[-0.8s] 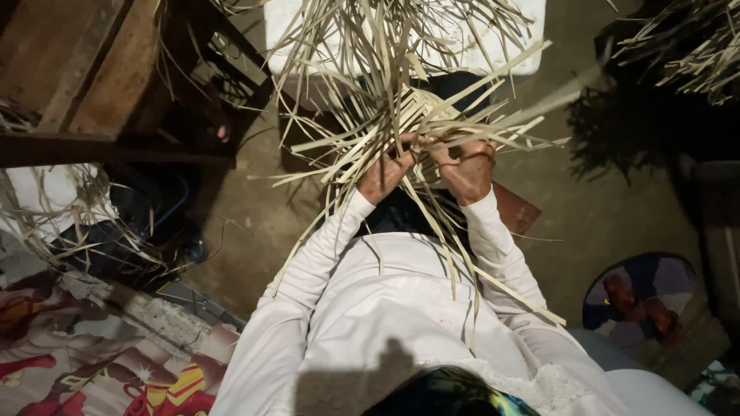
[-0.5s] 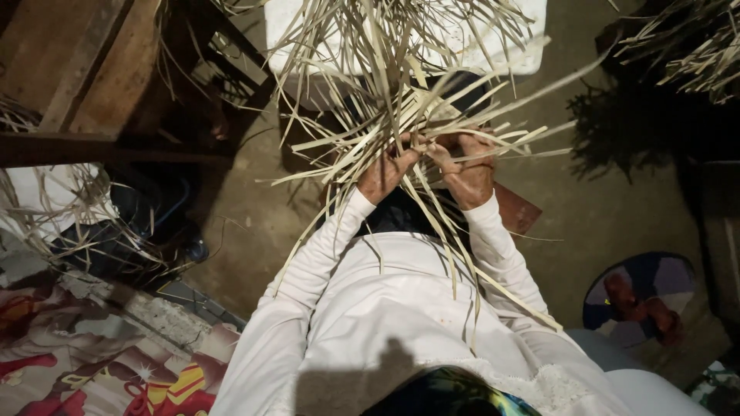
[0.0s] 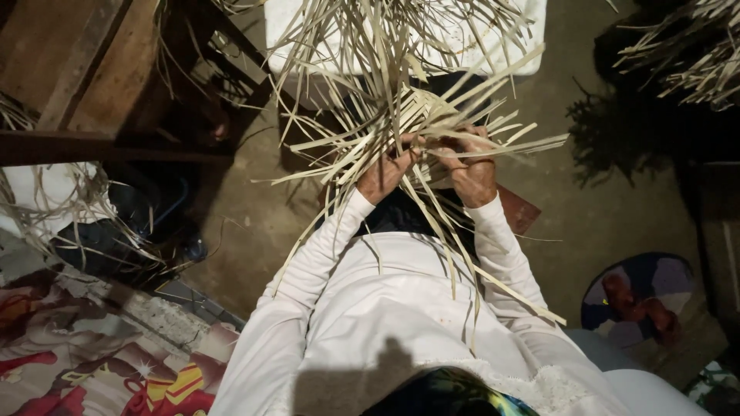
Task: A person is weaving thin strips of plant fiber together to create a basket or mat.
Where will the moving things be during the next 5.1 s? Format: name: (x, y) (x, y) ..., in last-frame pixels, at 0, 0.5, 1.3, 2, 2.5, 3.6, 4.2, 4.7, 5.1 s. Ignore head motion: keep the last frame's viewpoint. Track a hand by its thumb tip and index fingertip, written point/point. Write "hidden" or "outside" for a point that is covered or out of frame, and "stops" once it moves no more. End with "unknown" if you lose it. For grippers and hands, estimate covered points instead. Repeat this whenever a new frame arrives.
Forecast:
left hand: (412, 144)/(411, 125) (423, 148)/(425, 138) (423, 144)/(419, 150) (423, 139)/(415, 136) (420, 157)/(421, 129) (402, 149)/(388, 124) (392, 146)/(393, 147) (397, 150)/(395, 151) (395, 162)/(398, 161)
right hand: (433, 149)/(439, 142) (422, 153)/(432, 144) (461, 200)/(438, 170) (438, 145)/(430, 134) (431, 146)/(427, 135) (439, 149)/(432, 130) (415, 162)/(415, 160) (394, 168)/(394, 163) (399, 158)/(407, 157)

